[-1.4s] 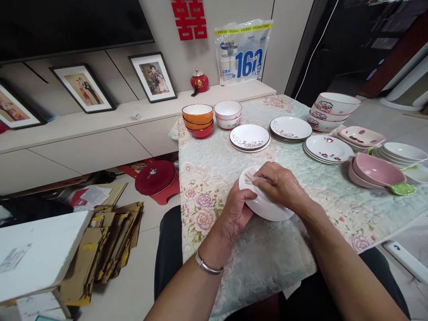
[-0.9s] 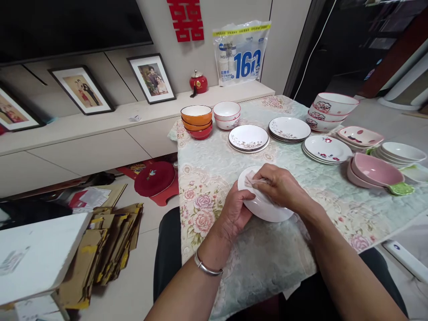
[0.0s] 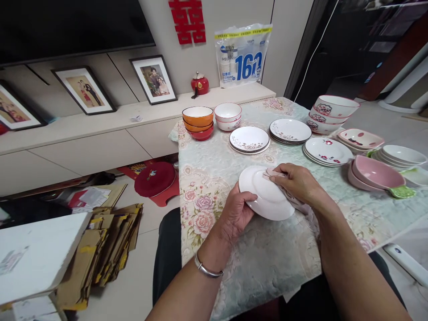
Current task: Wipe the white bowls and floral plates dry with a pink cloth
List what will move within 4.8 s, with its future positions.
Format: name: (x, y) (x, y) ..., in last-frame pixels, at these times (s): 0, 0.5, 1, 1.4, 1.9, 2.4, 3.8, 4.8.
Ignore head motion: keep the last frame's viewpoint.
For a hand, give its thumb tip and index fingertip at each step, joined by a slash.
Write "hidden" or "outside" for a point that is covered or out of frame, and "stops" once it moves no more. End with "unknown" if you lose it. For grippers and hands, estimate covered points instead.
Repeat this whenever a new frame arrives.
pink cloth: (276, 177) (251, 178) (264, 170) (262, 170) (269, 168) (264, 170) (258, 177) (263, 175)
left hand: (259, 198)/(255, 174) (268, 197)/(258, 172) (264, 200)/(259, 175) (264, 200)/(260, 175) (262, 195)/(255, 173) (265, 197)/(255, 171) (261, 197)/(259, 174) (261, 197)/(259, 174)
right hand: (272, 176)/(274, 177) (255, 182)/(253, 181) (266, 173)/(266, 178) (265, 173)/(265, 178) (270, 171)/(272, 174) (267, 173)/(266, 172) (259, 180)/(259, 179) (265, 177)/(266, 179)

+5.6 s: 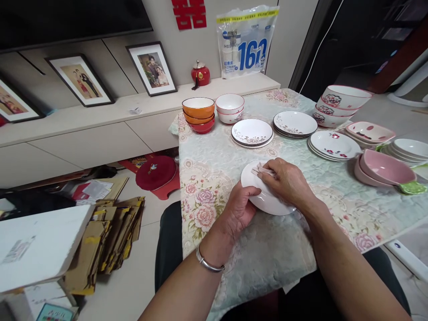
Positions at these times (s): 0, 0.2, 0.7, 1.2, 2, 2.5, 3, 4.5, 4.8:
white plate: (269, 188) (269, 189) (269, 188) (269, 188) (270, 187) (270, 188) (270, 188) (271, 185) (278, 188)
pink cloth: (261, 170) (261, 171) (261, 172) (264, 173) (260, 171) (260, 171) (260, 170) (250, 182) (271, 160)
left hand: (263, 193)/(262, 171) (263, 193)/(262, 171) (263, 192)/(262, 171) (263, 192)/(262, 171) (263, 193)/(261, 172) (263, 192)/(260, 171) (263, 192)/(260, 171) (273, 197)/(267, 173) (283, 199)/(271, 170)
right hand: (262, 173)/(264, 173) (263, 173)/(264, 173) (262, 173)/(264, 173) (264, 174)/(267, 176) (262, 173)/(263, 172) (261, 173)/(262, 172) (261, 173)/(262, 172) (257, 177)/(256, 180) (271, 161)/(271, 161)

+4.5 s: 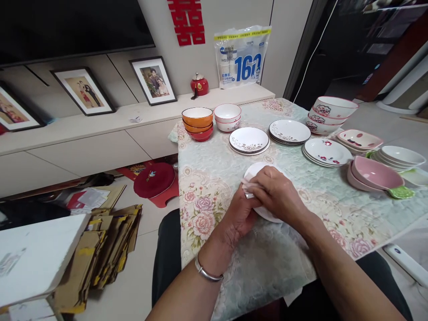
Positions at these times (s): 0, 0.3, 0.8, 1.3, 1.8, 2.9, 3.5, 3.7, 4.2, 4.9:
pink cloth: (247, 188) (266, 167) (268, 166) (292, 185) (262, 171) (265, 171) (269, 168) (258, 175) (264, 172) (257, 179)
left hand: (269, 203)/(263, 180) (278, 205)/(267, 177) (281, 208)/(270, 178) (264, 191)/(255, 175) (270, 195)/(264, 178) (265, 204)/(260, 175) (267, 205)/(260, 174) (266, 203)/(260, 174) (263, 201)/(259, 174) (260, 198)/(258, 174)
right hand: (253, 184)/(253, 186) (267, 168)/(267, 167) (265, 170)/(263, 163) (279, 166)/(278, 168) (264, 174)/(260, 172) (269, 172)/(265, 170) (271, 170)/(268, 168) (263, 176)/(257, 172) (267, 174)/(264, 171) (261, 180)/(259, 179)

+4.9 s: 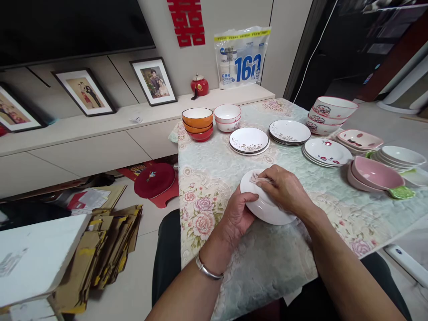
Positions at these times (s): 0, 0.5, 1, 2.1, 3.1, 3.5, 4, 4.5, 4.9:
pink cloth: (257, 179) (257, 182) (263, 175) (264, 174) (256, 182) (254, 183) (255, 186) (258, 192) (254, 175)
left hand: (260, 199)/(257, 174) (260, 199)/(258, 175) (260, 200)/(254, 175) (261, 200)/(256, 175) (260, 200)/(255, 175) (259, 199)/(255, 175) (250, 184)/(258, 181) (253, 188)/(255, 177) (264, 200)/(257, 172)
right hand: (261, 181)/(259, 180) (260, 183)/(258, 182) (266, 176)/(264, 175) (265, 176)/(264, 175) (259, 183)/(257, 182) (258, 185)/(256, 184) (257, 188)/(256, 189) (260, 191)/(259, 192) (257, 179)/(253, 178)

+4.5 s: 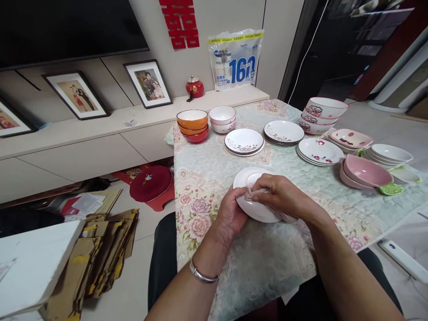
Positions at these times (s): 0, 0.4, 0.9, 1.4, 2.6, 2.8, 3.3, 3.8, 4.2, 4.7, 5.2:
pink cloth: (253, 193) (249, 176) (250, 177) (267, 169) (298, 215) (298, 211) (296, 205) (296, 204) (291, 207) stops
left hand: (248, 189)/(250, 178) (258, 201)/(252, 173) (261, 202)/(252, 174) (260, 200)/(251, 174) (238, 182)/(248, 176) (238, 182)/(245, 176) (240, 182)/(242, 175) (243, 182)/(247, 179) (246, 183)/(248, 178) (247, 186)/(250, 180) (248, 187)/(249, 179)
right hand: (255, 192)/(254, 193) (252, 180)/(248, 179) (253, 180)/(249, 181) (266, 172)/(264, 168) (268, 200)/(268, 204) (275, 194)/(277, 197) (272, 176)/(275, 180) (275, 171)/(276, 174) (266, 174)/(264, 175) stops

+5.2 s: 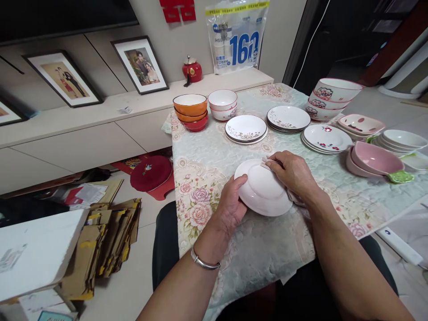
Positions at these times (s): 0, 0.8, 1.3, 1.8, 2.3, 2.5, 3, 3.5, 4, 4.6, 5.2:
pink cloth: (294, 197) (256, 165) (252, 166) (253, 167) (254, 167) (250, 169) stops
right hand: (269, 162)/(268, 164) (261, 166)/(258, 167) (257, 167)/(254, 166) (257, 167)/(253, 166) (257, 167)/(252, 166) (255, 169)/(249, 168) stops

